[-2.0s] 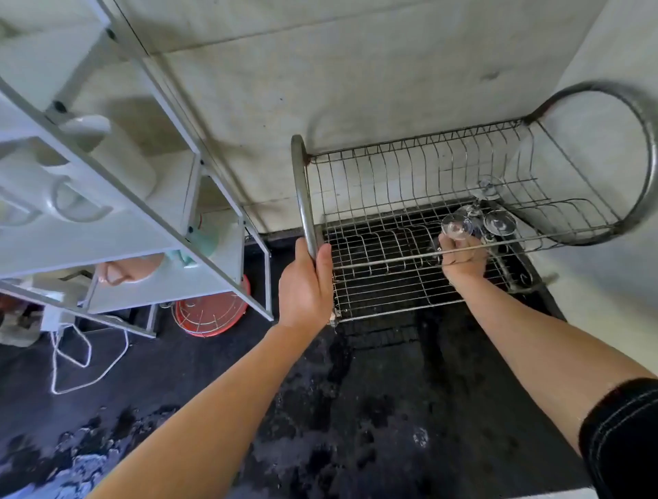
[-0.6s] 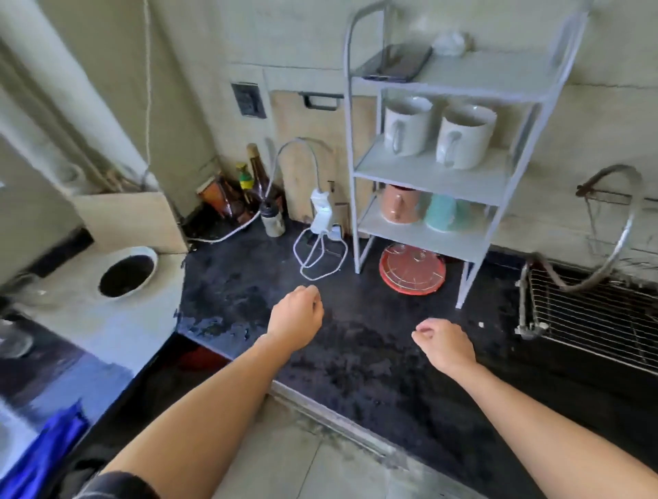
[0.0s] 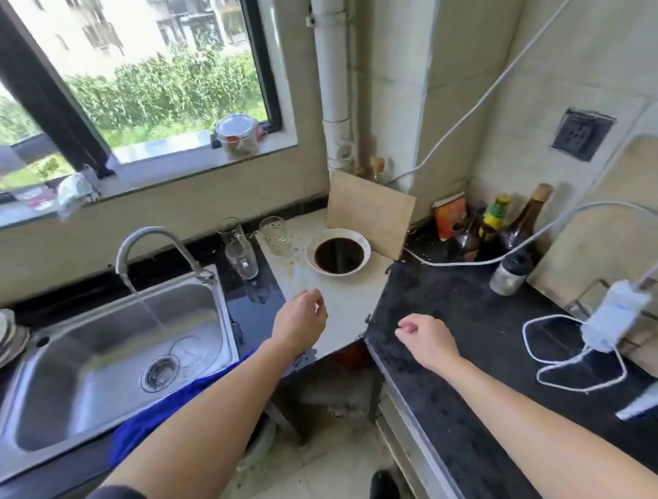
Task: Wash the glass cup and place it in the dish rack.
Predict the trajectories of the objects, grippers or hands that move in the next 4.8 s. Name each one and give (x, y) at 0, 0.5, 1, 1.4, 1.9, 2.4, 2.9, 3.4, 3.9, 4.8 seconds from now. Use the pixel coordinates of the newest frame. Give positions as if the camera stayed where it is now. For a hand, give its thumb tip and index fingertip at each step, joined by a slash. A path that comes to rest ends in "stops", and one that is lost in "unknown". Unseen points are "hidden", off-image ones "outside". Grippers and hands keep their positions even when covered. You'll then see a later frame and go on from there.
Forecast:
ribbed clear glass mug: (242, 258) (242, 258) (255, 263) (199, 292) (163, 334) (153, 334) (157, 328) (152, 328) (156, 320) (166, 325)
left hand: (322, 300)/(321, 303) (212, 309)/(214, 311) (171, 315)/(175, 319) (159, 313)/(166, 318) (141, 333)/(151, 332) (130, 328)/(145, 328) (128, 322)/(141, 319) (127, 323)/(142, 316) (131, 316)/(149, 312) (147, 309)/(158, 311)
right hand: (398, 329)/(398, 328) (272, 278)/(275, 278) (253, 250)/(259, 256) (202, 270)/(201, 277) (155, 305)/(160, 308) (147, 304)/(148, 305) (150, 303)/(153, 304) (142, 297)/(145, 295) (151, 294)/(153, 299) (148, 292)/(155, 295)

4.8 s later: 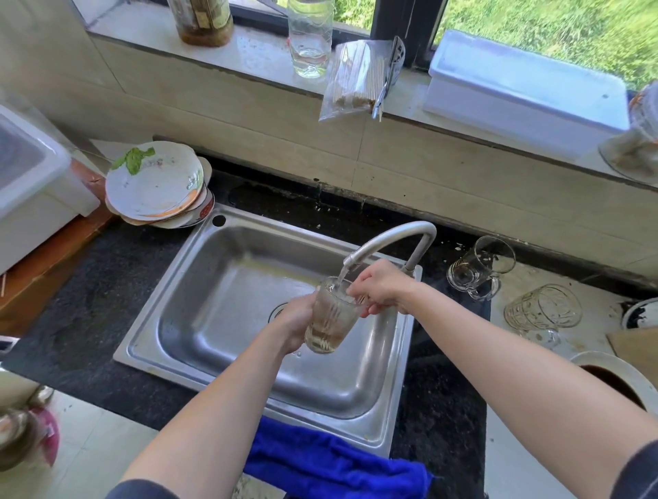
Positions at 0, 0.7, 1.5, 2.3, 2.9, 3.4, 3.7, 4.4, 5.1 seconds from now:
ribbed clear glass mug: (333, 315) (325, 287) (333, 284) (338, 282) (330, 272) (331, 272) (319, 286) (324, 274) (321, 284)
left hand: (331, 296)/(339, 307) (309, 261)/(313, 274) (313, 264)/(319, 272) (320, 257)/(330, 269) (320, 243)/(326, 257) (320, 247)/(334, 268) (318, 261)/(322, 270) (311, 251)/(325, 265) (305, 271)/(321, 279)
right hand: (350, 291)/(354, 296) (347, 282)/(341, 276) (354, 276)/(349, 281) (364, 271)/(356, 265) (349, 294)/(331, 271) (333, 284)/(330, 273) (346, 318)/(330, 302) (317, 299)/(317, 295) (326, 307)/(323, 305)

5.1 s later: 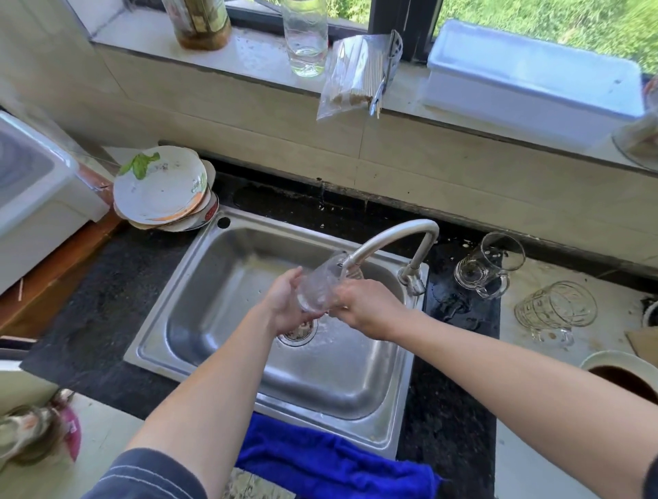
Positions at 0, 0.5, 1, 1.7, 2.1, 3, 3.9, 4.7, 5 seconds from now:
ribbed clear glass mug: (324, 284) (314, 290) (320, 293) (338, 292) (347, 291) (337, 293) (342, 297) (336, 292) (345, 298)
left hand: (307, 272)/(325, 279) (309, 282)/(320, 292) (309, 291)/(325, 314) (314, 288)/(334, 283) (328, 289)/(327, 289) (317, 285)/(324, 283) (326, 283)/(318, 296) (317, 298)/(323, 311) (321, 288)/(312, 305)
right hand: (328, 307)/(326, 306) (340, 311)/(325, 301) (328, 313)/(342, 267) (350, 284)/(349, 288) (353, 269)/(360, 263) (334, 260)/(355, 249) (332, 261)/(360, 260) (352, 251)/(344, 258) (350, 256)/(348, 261)

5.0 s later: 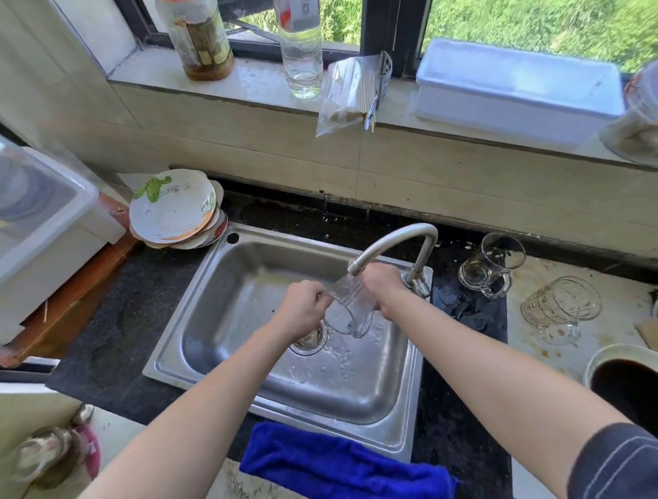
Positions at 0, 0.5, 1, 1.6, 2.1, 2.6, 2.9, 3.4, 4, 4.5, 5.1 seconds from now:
ribbed clear glass mug: (351, 303) (335, 299) (340, 276) (331, 296) (341, 305) (338, 298) (350, 293) (376, 289) (448, 326) outside hidden
left hand: (327, 294)/(320, 312) (319, 303)/(326, 313) (316, 285)/(323, 291) (326, 312)/(327, 316) (317, 316)/(323, 306) (316, 305)/(318, 301) (313, 287)/(319, 297) (342, 273)/(345, 288) (394, 299)/(387, 307) (586, 445)/(563, 440) unknown
right hand: (354, 263)/(352, 268) (343, 265)/(352, 264) (364, 271)/(356, 269) (327, 284)/(336, 266) (336, 270)/(346, 267) (322, 302)/(338, 265) (328, 288)/(353, 263) (364, 302)/(373, 311) (427, 329)/(450, 350) outside unknown

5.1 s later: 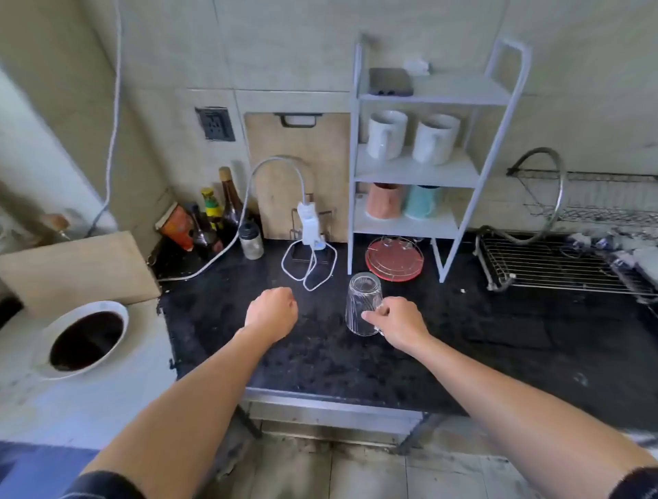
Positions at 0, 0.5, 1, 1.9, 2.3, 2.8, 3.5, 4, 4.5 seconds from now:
ribbed clear glass mug: (363, 305) (534, 289) (628, 250) (615, 245) (616, 245) hidden hidden hidden hidden
left hand: (288, 300)/(287, 309) (449, 277)/(444, 286) (543, 236)/(527, 230) (541, 231)/(532, 237) (476, 266)/(471, 272) (273, 312)/(272, 318) outside outside outside
right hand: (364, 312)/(384, 324) (522, 302)/(541, 320) (611, 263)/(628, 280) (601, 265)/(607, 271) (548, 278)/(547, 282) (337, 302)/(339, 304) (75, 377)/(93, 375) outside outside

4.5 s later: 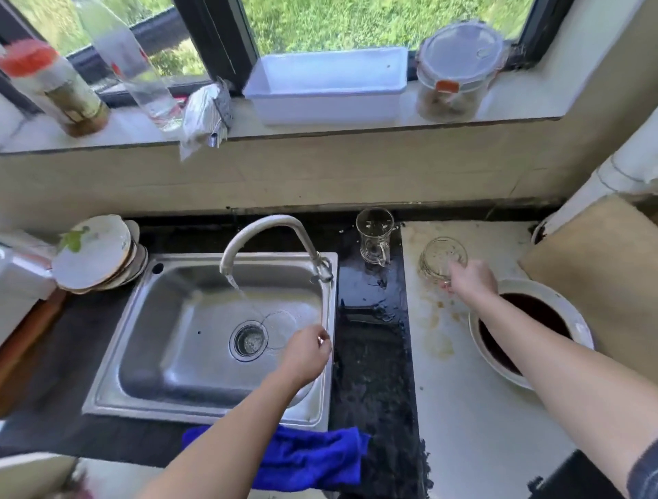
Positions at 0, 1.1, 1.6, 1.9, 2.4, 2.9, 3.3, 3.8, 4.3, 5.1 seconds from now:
patterned clear glass mug: (442, 260) (237, 319) (229, 320) (233, 304) (227, 310) (230, 314) (229, 310) (227, 307) (229, 306) (246, 296)
left hand: (326, 337)/(328, 338) (227, 314)/(236, 322) (216, 312)/(228, 318) (204, 292)/(222, 298) (216, 304)/(231, 308) (218, 305)/(238, 314) (214, 298)/(237, 306) (218, 303)/(230, 326) (192, 278)/(215, 298) (228, 316)/(236, 305)
right hand: (451, 258)/(453, 279) (244, 311)/(252, 307) (237, 306)/(242, 306) (251, 302)/(253, 307) (247, 301)/(244, 304) (229, 294)/(235, 303) (232, 296)/(239, 296) (233, 290)/(237, 292) (248, 310)/(243, 320) (236, 272)/(242, 278)

